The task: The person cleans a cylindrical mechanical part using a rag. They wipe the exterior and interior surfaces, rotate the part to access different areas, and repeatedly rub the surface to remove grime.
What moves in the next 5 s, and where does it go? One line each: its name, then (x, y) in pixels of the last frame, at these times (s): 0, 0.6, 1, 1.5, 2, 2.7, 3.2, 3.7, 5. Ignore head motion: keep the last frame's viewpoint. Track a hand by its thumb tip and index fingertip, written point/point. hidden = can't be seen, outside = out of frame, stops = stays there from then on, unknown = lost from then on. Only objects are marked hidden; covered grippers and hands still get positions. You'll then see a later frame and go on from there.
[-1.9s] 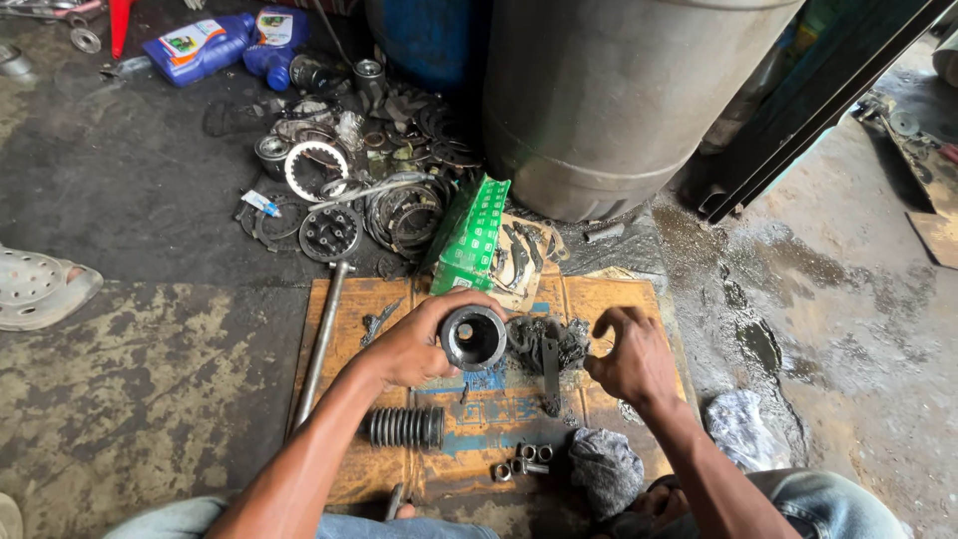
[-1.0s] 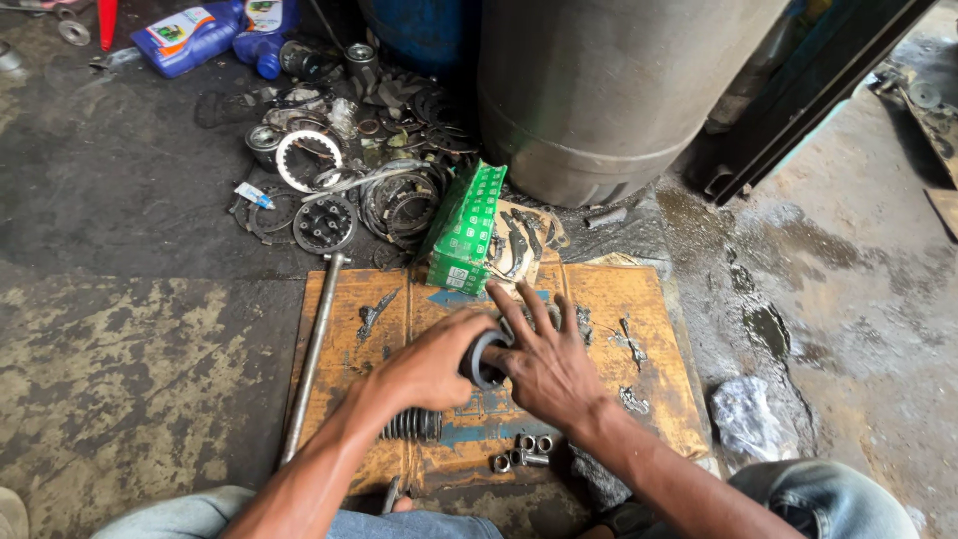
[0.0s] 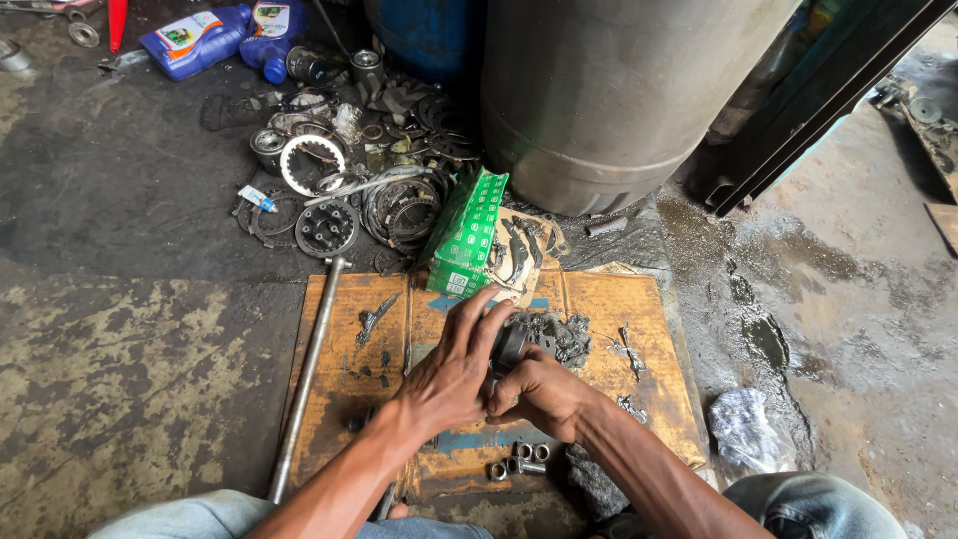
black ribbed rubber boot with wide opening: (504, 344) (483, 348) (505, 343) (471, 331) (445, 295) (441, 284) (443, 276) (451, 293) (430, 295)
grease-stained blue-grey rag: (594, 482) (594, 482) (594, 482) (594, 482) (594, 482) (594, 482) (594, 482) (594, 482) (473, 337)
left hand: (492, 395)/(504, 305) (463, 341)/(494, 323) (462, 351)/(492, 321) (452, 349)/(468, 294) (472, 319)/(433, 268) (484, 316)/(440, 263) (486, 310)/(439, 254) (491, 328)/(448, 270) (416, 278)/(477, 289)
right hand: (493, 404)/(477, 371) (484, 415)/(488, 360) (496, 400)/(491, 367) (484, 406)/(459, 340) (545, 366)/(526, 309) (494, 341)/(507, 329) (500, 366)/(507, 346) (520, 366)/(521, 359) (496, 375)/(464, 319)

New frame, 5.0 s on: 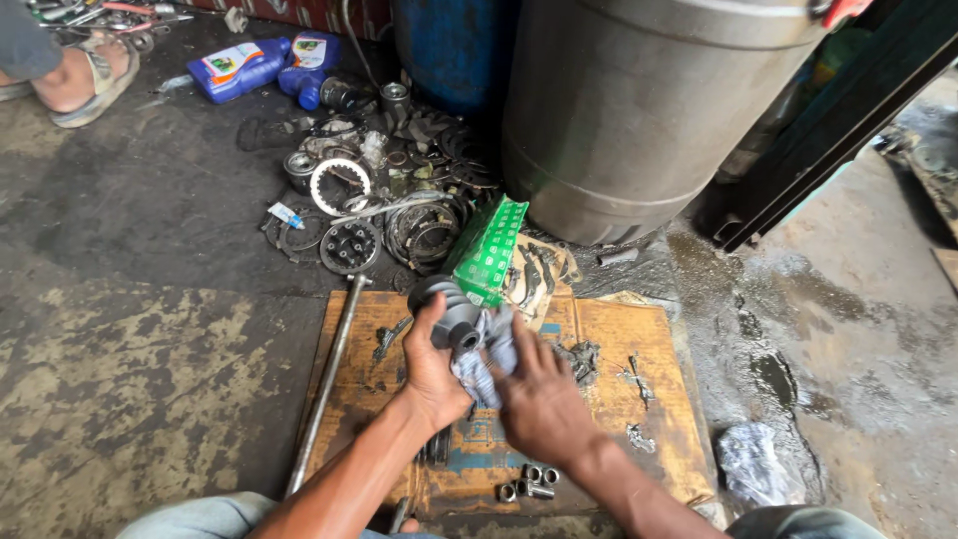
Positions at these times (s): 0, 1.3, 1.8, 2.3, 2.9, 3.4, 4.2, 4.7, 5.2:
black ribbed rubber boot with wide opening: (446, 314) (472, 325) (470, 341) (483, 343) (473, 337) (462, 319) (445, 313) (445, 300) (472, 342)
grease-stained blue-grey rag: (488, 356) (568, 324) (509, 347) (548, 344) (552, 348) (545, 351) (558, 353) (553, 377) (552, 357)
left hand: (434, 297)/(491, 311) (490, 355)/(480, 303) (475, 367)/(486, 312) (478, 412)/(513, 358) (458, 396)/(504, 341) (461, 369)/(504, 323) (423, 364)/(484, 304) (458, 357)/(458, 295) (478, 382)/(493, 326)
right hand: (507, 396)/(477, 340) (575, 343)/(593, 305) (521, 410)/(518, 359) (573, 302)/(558, 296) (581, 292)/(576, 273) (571, 271)/(567, 267) (636, 260)/(599, 266) (615, 300)/(566, 318) (545, 353)/(534, 342)

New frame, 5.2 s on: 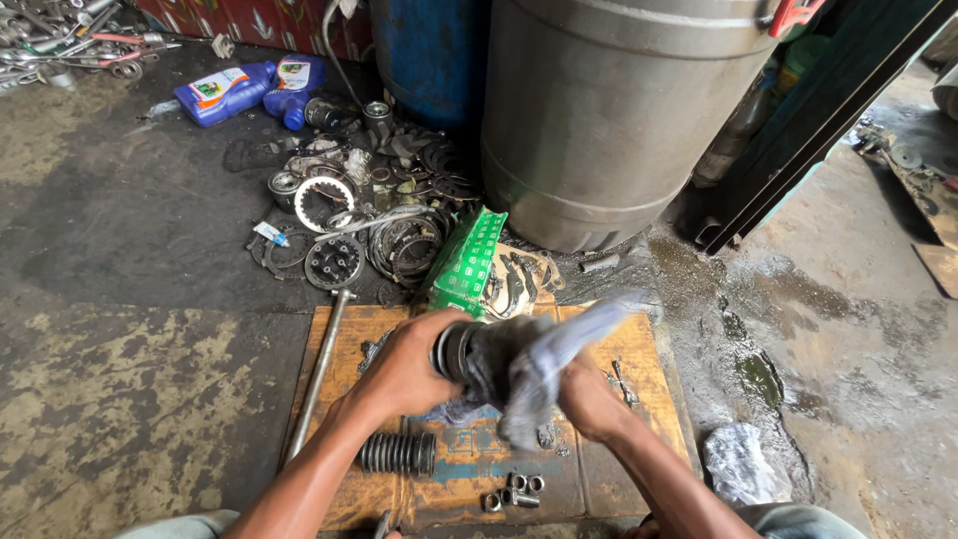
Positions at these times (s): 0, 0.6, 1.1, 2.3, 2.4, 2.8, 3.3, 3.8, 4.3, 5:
black ribbed rubber boot with wide opening: (457, 352) (451, 343) (460, 338) (478, 361) (461, 334) (458, 377) (464, 362) (488, 359) (459, 364) (454, 359)
grease-stained blue-grey rag: (531, 364) (594, 330) (563, 356) (535, 352) (552, 342) (478, 388) (488, 378) (501, 418) (486, 428) (472, 438)
left hand: (463, 392)/(476, 336) (452, 406)/(477, 349) (460, 402)/(493, 345) (472, 419)/(495, 338) (464, 390)/(472, 323) (455, 403)/(472, 365) (464, 388)/(468, 351) (439, 350)/(484, 313) (472, 340)/(468, 338) (463, 340)/(452, 320)
right hand: (528, 360)/(518, 350) (638, 281)/(566, 291) (579, 348)/(560, 329) (548, 356)/(521, 321) (576, 338)/(550, 304) (505, 469)/(472, 415) (499, 412)/(486, 376) (514, 363)/(496, 347) (492, 395)/(467, 357) (481, 386)/(462, 374)

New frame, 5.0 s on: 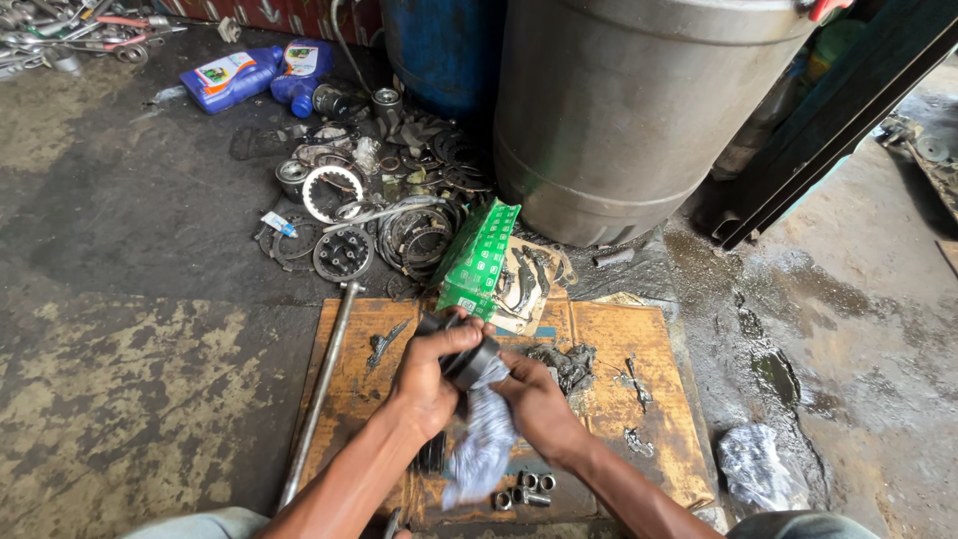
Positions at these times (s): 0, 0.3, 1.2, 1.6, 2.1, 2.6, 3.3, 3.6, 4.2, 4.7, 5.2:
black ribbed rubber boot with wide opening: (464, 355) (478, 337) (434, 318) (449, 328) (463, 343) (479, 330) (446, 341) (450, 349) (471, 361) (468, 364) (466, 370)
grease-stained blue-grey rag: (482, 434) (519, 426) (545, 374) (552, 366) (490, 361) (522, 415) (560, 373) (493, 357) (490, 390) (507, 460) (478, 446)
left hand: (474, 336)/(463, 314) (470, 313)/(480, 323) (412, 282)/(432, 297) (421, 284)/(448, 302) (471, 311)/(475, 320) (470, 300)/(486, 309) (425, 300)/(439, 302) (446, 306)/(462, 318) (474, 324)/(472, 338) (475, 331)/(472, 332) (474, 323)/(464, 322)
right hand: (492, 381)/(471, 369) (511, 368)/(490, 359) (559, 350)/(523, 352) (565, 346)/(534, 333) (495, 397)/(494, 359) (520, 369)/(506, 358) (570, 344)/(542, 346) (495, 383)/(490, 350) (495, 408)/(506, 383) (494, 439)/(473, 391) (476, 426)/(459, 374)

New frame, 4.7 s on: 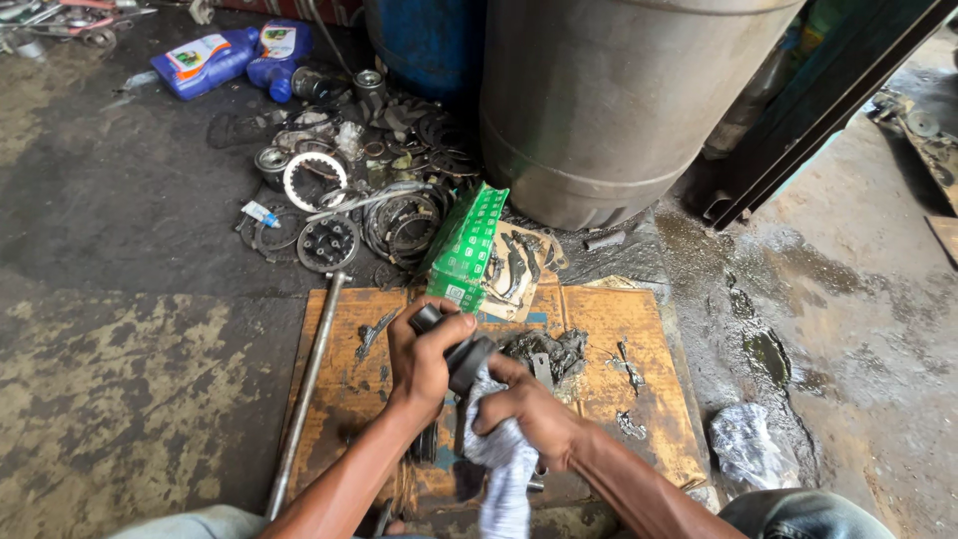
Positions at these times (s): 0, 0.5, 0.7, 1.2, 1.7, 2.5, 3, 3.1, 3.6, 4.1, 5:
black ribbed rubber boot with wide opening: (458, 352) (457, 358) (466, 339) (462, 345) (452, 343) (442, 323) (422, 318) (425, 322) (464, 348) (468, 347) (462, 362)
grease-stained blue-grey rag: (500, 446) (471, 433) (512, 440) (501, 445) (487, 440) (516, 425) (519, 399) (493, 400) (485, 403) (491, 423) (485, 460)
left hand: (465, 318)/(462, 320) (464, 310)/(454, 310) (466, 318)/(460, 278) (466, 318)/(463, 280) (479, 321)/(473, 321) (424, 292)/(451, 282) (391, 281)/(422, 284) (403, 284)/(425, 293) (473, 325)/(467, 309) (478, 323)/(461, 306) (470, 330)/(459, 309)
right hand: (486, 427)/(465, 379) (468, 414)/(451, 362) (501, 399)/(460, 362) (502, 403)/(457, 363) (476, 419)/(460, 366) (528, 400)/(470, 354) (522, 391)/(494, 339) (498, 409)/(488, 339) (487, 397)/(504, 387) (482, 410)/(501, 387) (472, 432)/(459, 377)

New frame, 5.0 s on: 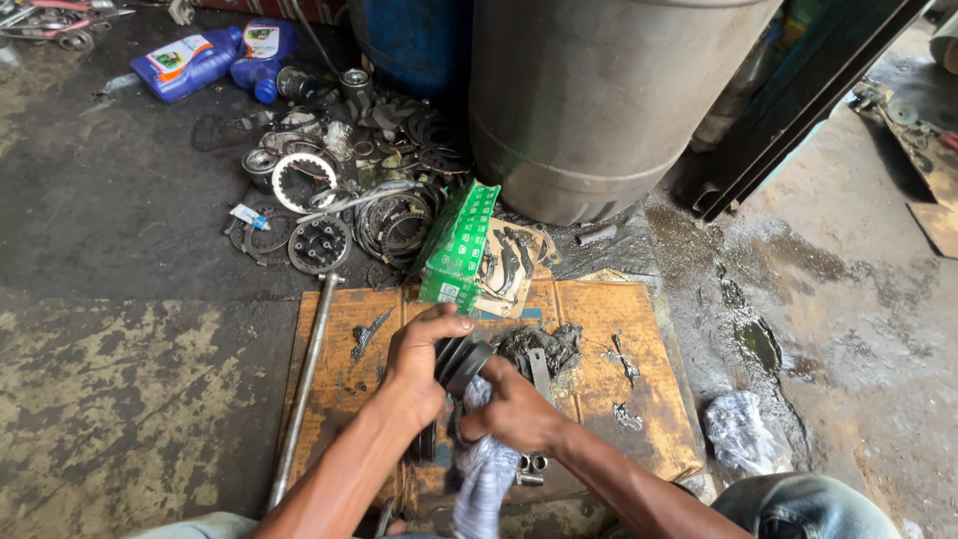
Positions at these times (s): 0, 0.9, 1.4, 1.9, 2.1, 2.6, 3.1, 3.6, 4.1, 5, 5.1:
black ribbed rubber boot with wide opening: (458, 361) (475, 325) (449, 328) (398, 309) (399, 306) (422, 310) (450, 327) (469, 338) (468, 357) (476, 356) (474, 345)
grease-stained blue-grey rag: (484, 457) (503, 439) (512, 441) (519, 396) (517, 377) (512, 361) (474, 355) (479, 373) (477, 392) (529, 439) (518, 429)
left hand: (465, 328)/(454, 308) (470, 299)/(473, 301) (433, 306)/(464, 293) (365, 276)/(417, 274) (364, 275)/(402, 281) (390, 279)/(414, 286) (434, 295)/(446, 300) (476, 317)/(472, 311) (467, 307)/(467, 314) (476, 325)/(471, 311) (475, 327)/(468, 300)
right hand: (470, 430)/(455, 375) (486, 404)/(472, 353) (501, 396)/(461, 344) (542, 382)/(490, 354) (541, 354)/(491, 341) (519, 349)/(501, 327) (490, 391)/(477, 340) (487, 388)/(510, 383) (471, 413)/(486, 391) (492, 412)/(490, 383) (486, 411)/(475, 369)

